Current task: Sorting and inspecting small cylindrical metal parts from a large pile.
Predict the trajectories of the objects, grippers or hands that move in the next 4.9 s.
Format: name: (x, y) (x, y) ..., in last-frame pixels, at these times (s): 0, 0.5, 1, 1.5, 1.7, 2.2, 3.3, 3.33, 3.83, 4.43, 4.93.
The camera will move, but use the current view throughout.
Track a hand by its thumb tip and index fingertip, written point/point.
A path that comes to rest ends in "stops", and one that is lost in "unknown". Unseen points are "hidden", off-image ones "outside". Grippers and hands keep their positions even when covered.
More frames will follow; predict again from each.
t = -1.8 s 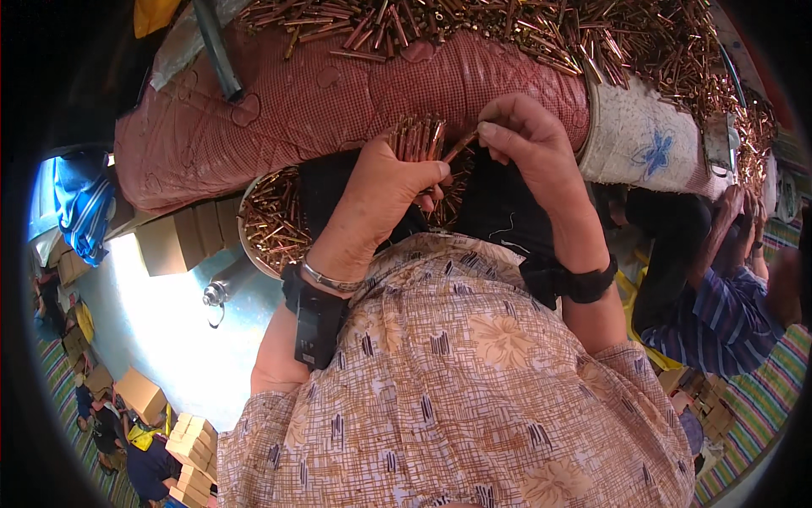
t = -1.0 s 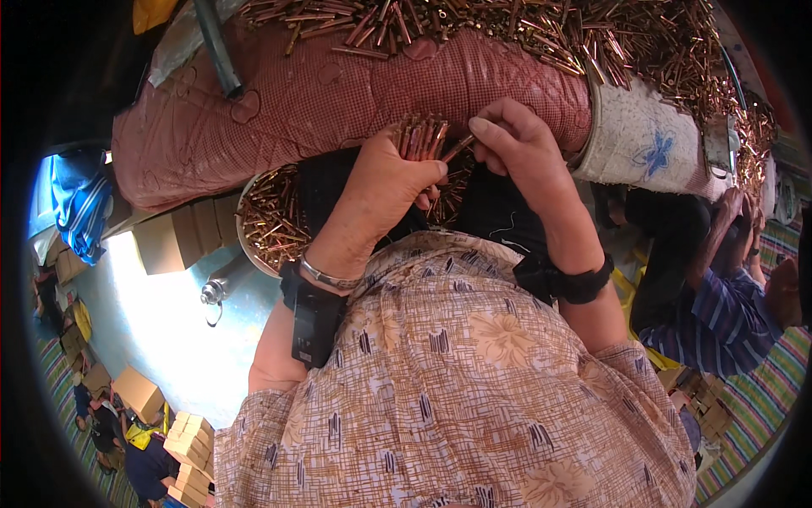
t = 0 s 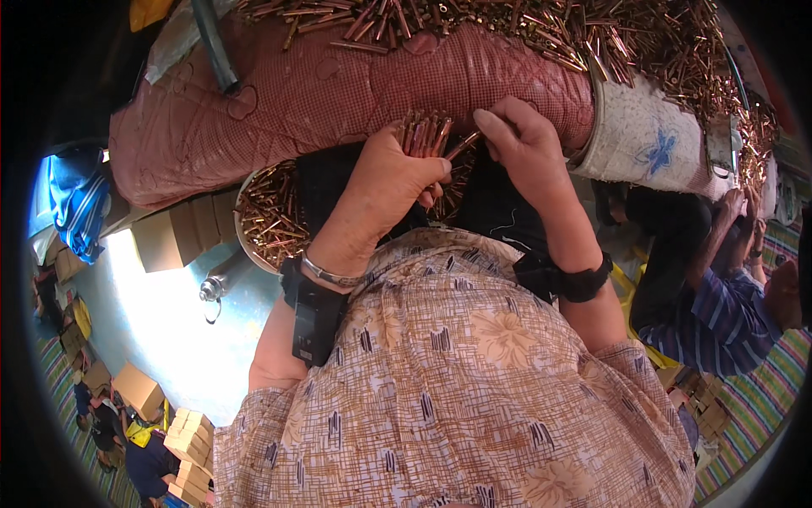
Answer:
bundle of copper-colored metal rods: (424, 136) (427, 136) (423, 139) (403, 125) (402, 124) (403, 120) (417, 126) (417, 126) (428, 138) (430, 152) (436, 162)
copper-colored metal rod: hidden hidden hidden hidden hidden hidden hidden hidden (467, 133) (469, 153) (473, 168)
left hand: (449, 169)/(436, 154) (448, 169)/(437, 156) (450, 165)/(441, 153) (430, 143)/(433, 143) (435, 143)/(436, 141) (436, 139)/(433, 137) (446, 146)/(444, 144) (445, 146)/(443, 144) (458, 165)/(455, 153) (463, 182)/(456, 166) (465, 194)/(457, 177)
right hand: (480, 119)/(484, 132) (482, 118)/(485, 129) (473, 123)/(480, 137) (481, 84)/(489, 84) (461, 42)/(471, 38) (472, 52)/(481, 44) (486, 77)/(488, 60) (487, 79)/(489, 63) (507, 120)/(498, 105) (503, 135)/(491, 121) (498, 149)/(487, 137)

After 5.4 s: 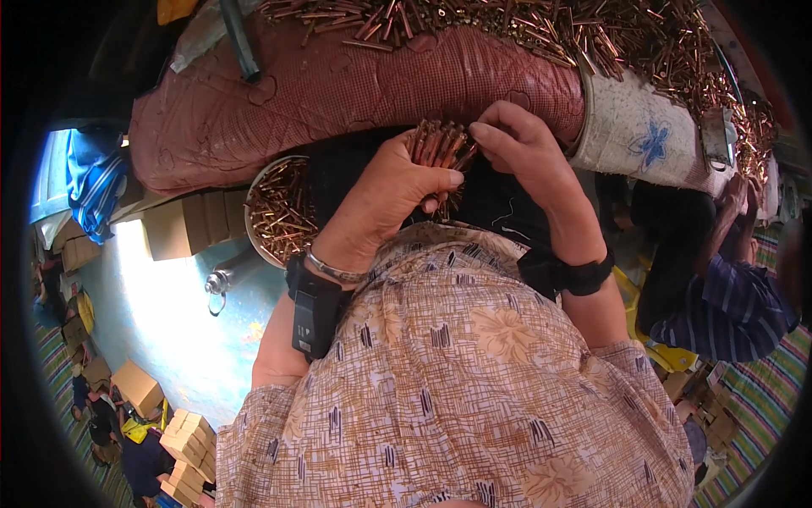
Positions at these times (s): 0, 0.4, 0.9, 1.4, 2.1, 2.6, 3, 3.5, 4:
bundle of copper-colored metal rods: (438, 146) (440, 145) (441, 144) (437, 143) (416, 129) (421, 125) (425, 127) (433, 130) (433, 133)
left hand: (462, 177)/(454, 160) (465, 176)/(456, 159) (464, 175)/(455, 160) (462, 171)/(455, 157) (440, 142)/(439, 141) (442, 142)/(445, 141) (447, 143)/(449, 141) (455, 146)/(455, 142) (458, 153)/(458, 151)
right hand: (478, 128)/(478, 136) (475, 127)/(477, 138) (476, 125)/(477, 139) (473, 123)/(479, 142) (498, 68)/(504, 67) (483, 32)/(492, 26) (500, 50)/(498, 34) (480, 115)/(475, 106) (487, 128)/(481, 120)

